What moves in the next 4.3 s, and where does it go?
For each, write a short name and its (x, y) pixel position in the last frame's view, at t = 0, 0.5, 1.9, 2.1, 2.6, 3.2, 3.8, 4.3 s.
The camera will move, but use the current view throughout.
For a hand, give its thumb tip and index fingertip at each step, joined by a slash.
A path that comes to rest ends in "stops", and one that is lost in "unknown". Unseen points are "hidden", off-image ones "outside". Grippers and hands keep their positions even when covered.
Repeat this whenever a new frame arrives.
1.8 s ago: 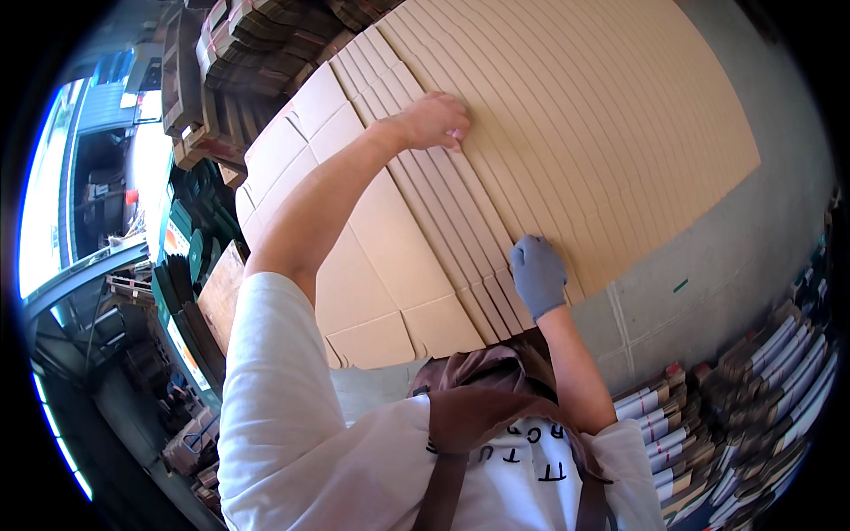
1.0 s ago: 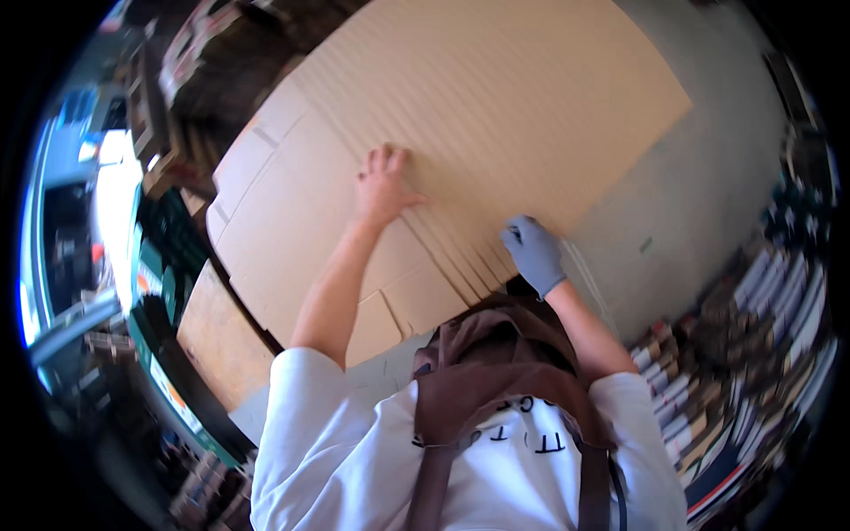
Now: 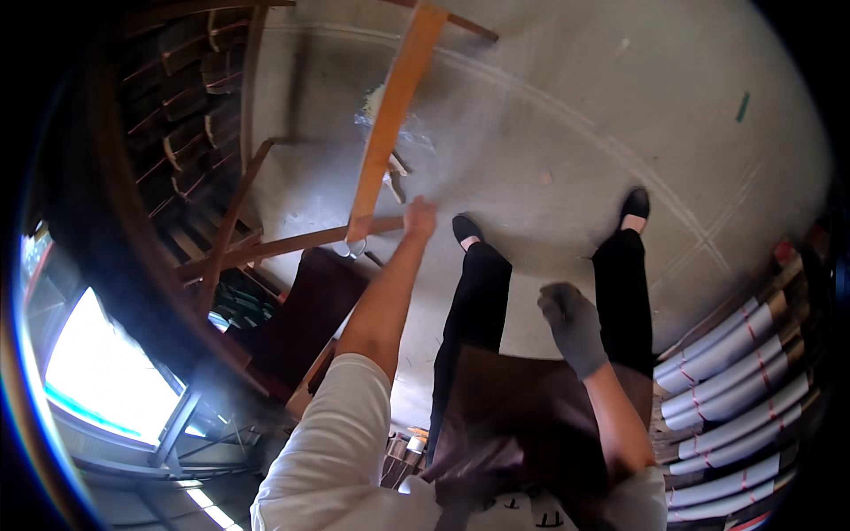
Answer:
wooden-handled glue brush: (393, 185) (384, 187) (531, 214) (546, 232) (578, 218) (720, 318) hidden hidden
green glue scoop with plastic wrap: (377, 104) (377, 104) (377, 104) (377, 104) (399, 106) (556, 273) (51, 215) (97, 201)
left hand: (432, 203)/(422, 200) (397, 195)/(390, 197) (382, 183)/(371, 181) (382, 144)/(383, 144) (394, 125)/(398, 129) (530, 289)/(526, 288) (98, 251)/(118, 236) (136, 216)/(145, 214)
right hand: (543, 302)/(546, 295) (533, 207)/(535, 205) (570, 255)/(568, 250) (571, 281)/(566, 283) (602, 275)/(603, 264) (751, 296)/(746, 289) unknown

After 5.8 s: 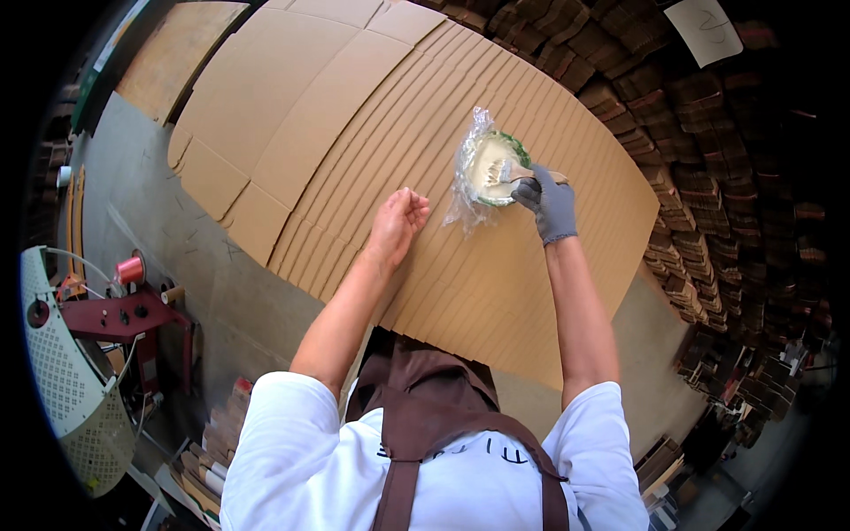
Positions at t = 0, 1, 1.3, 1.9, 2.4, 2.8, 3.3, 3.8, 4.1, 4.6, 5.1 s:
wooden-handled glue brush: (513, 173) (528, 175) (521, 179) (521, 173) (617, 254) (569, 206) (568, 196) (619, 241) (625, 266) (621, 302) (627, 303)
left hand: (404, 188)/(414, 199) (406, 209)/(414, 217) (412, 212)/(420, 221) (435, 233)/(438, 242) (489, 265)/(500, 237) (479, 265)/(492, 233) (471, 264)/(484, 231) stops
right hand: (538, 166)/(530, 165) (541, 200)/(533, 194) (544, 203)/(534, 196) (546, 201)/(537, 192) (625, 264)/(623, 257) (561, 225)/(567, 209) (566, 219)/(571, 201) (605, 254)/(607, 245) (615, 275)/(616, 269) (608, 303)/(606, 302) (632, 306)/(625, 308)

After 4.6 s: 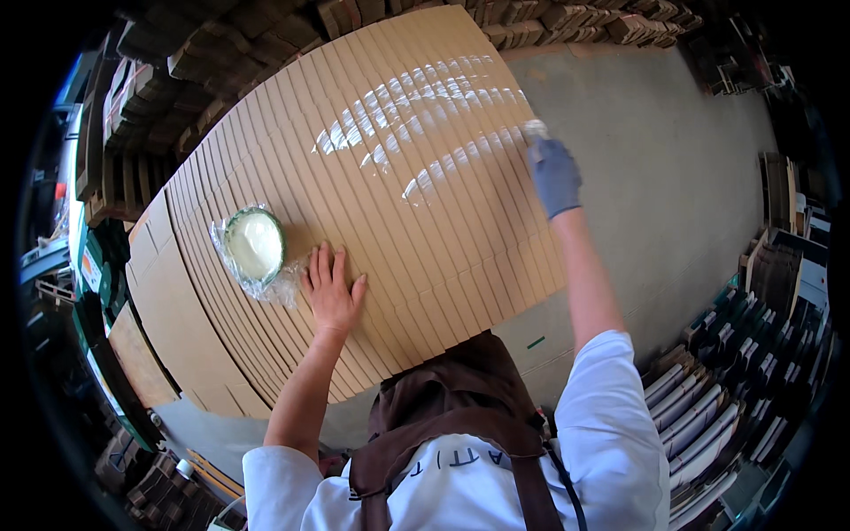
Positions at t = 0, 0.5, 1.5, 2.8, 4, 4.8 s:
wooden-handled glue brush: (535, 134) (549, 121) (522, 125) (538, 168) (582, 168) (580, 167)
right hand: (521, 153)/(523, 152) (559, 117)/(553, 128) (510, 148)/(508, 139) (531, 196)/(528, 194) (600, 165)/(590, 164) (584, 174)/(583, 166)

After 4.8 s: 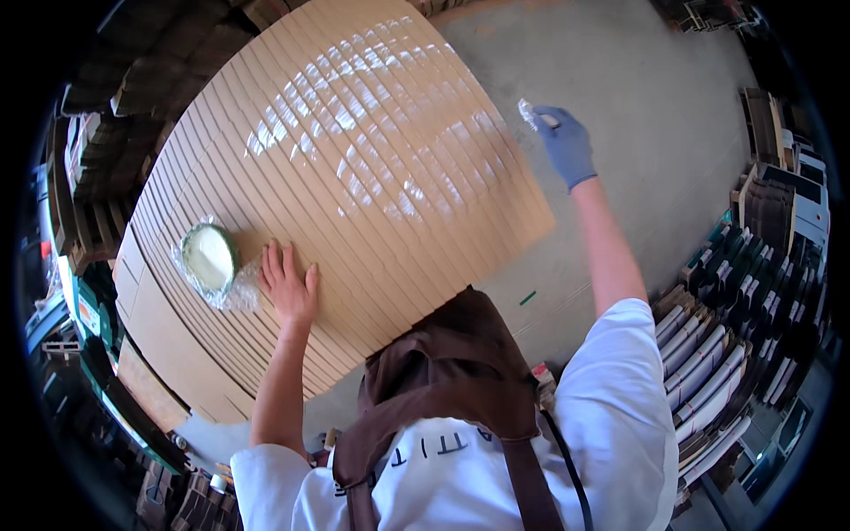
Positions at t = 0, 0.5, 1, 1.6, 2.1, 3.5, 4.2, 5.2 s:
wooden-handled glue brush: (534, 115) (552, 165) (538, 158) (521, 119) (341, 142) (438, 12) (429, 21) (468, 84)
left hand: (314, 266)/(289, 242) (360, 254)/(342, 224) unknown
right hand: (539, 122)/(538, 114) (559, 177)/(558, 168) (539, 175)/(535, 162) (513, 147)/(504, 138) (366, 141)/(360, 136) outside/(439, 7) (441, 6)/(446, 10) (474, 87)/(475, 83)

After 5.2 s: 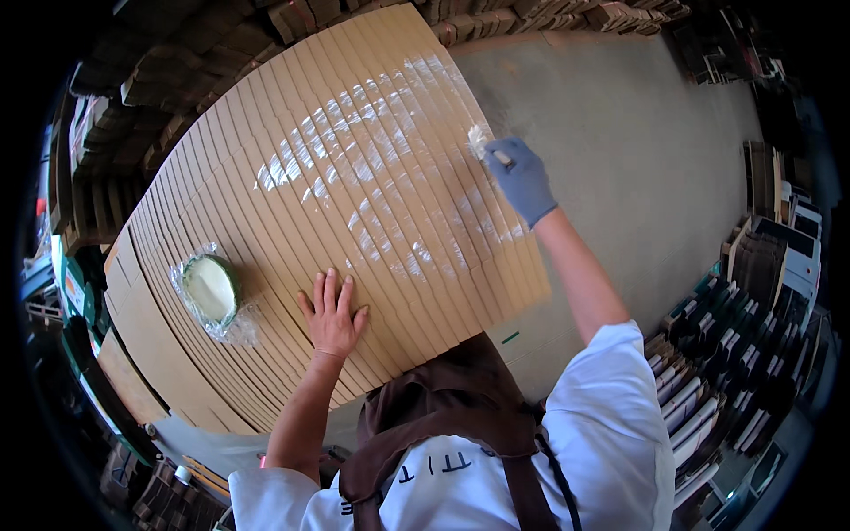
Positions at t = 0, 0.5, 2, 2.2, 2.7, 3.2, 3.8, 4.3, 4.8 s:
wooden-handled glue brush: (486, 147) (486, 180) (339, 225) (410, 123) (365, 114) (219, 293) (252, 240) (344, 276) (394, 155)
left hand: (362, 313)/(347, 281) (360, 309)/(344, 278) (367, 306)/(351, 275) (368, 305)/(352, 274) (379, 305)/(364, 273) (390, 293)/(380, 269) (369, 311)/(359, 284) (317, 318)/(307, 300) (318, 310)/(303, 287)
right hand: (492, 152)/(493, 146) (502, 187)/(502, 183) (368, 230)/(362, 228) (376, 174)/(366, 167) (367, 131)/(359, 123) (241, 300)/(223, 304) (280, 230)/(272, 230) (367, 287)/(356, 273) (388, 197)/(382, 179)

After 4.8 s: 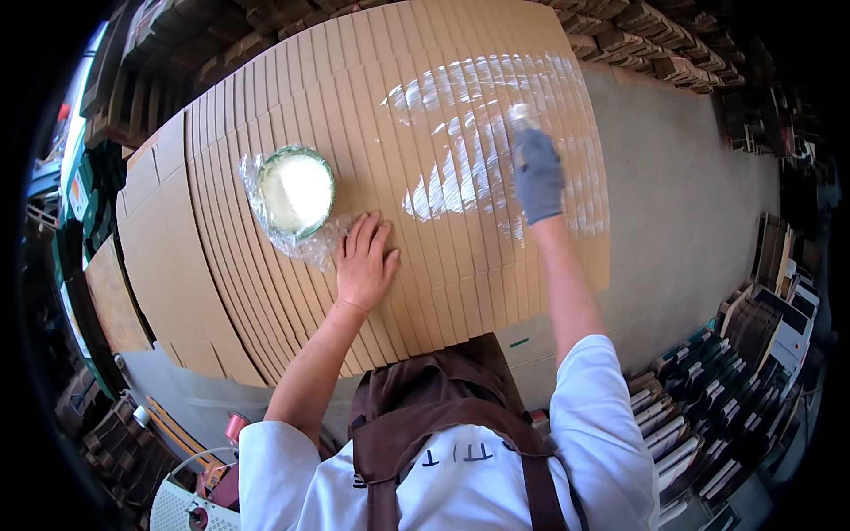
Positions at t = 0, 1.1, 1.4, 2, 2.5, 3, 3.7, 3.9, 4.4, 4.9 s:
wooden-handled glue brush: (523, 123) (424, 203) (509, 211) (544, 233) (537, 244) (562, 243) (600, 234) (570, 236) (531, 200) (595, 142)
right hand: (507, 159)/(503, 142) (440, 233)/(434, 219) (511, 242)/(505, 225) (524, 261)/(518, 250) (535, 265)/(534, 255) (578, 252)/(574, 243) (588, 244)/(586, 237) (577, 249)/(574, 241) (552, 221)/(548, 208) (566, 169)/(561, 161)

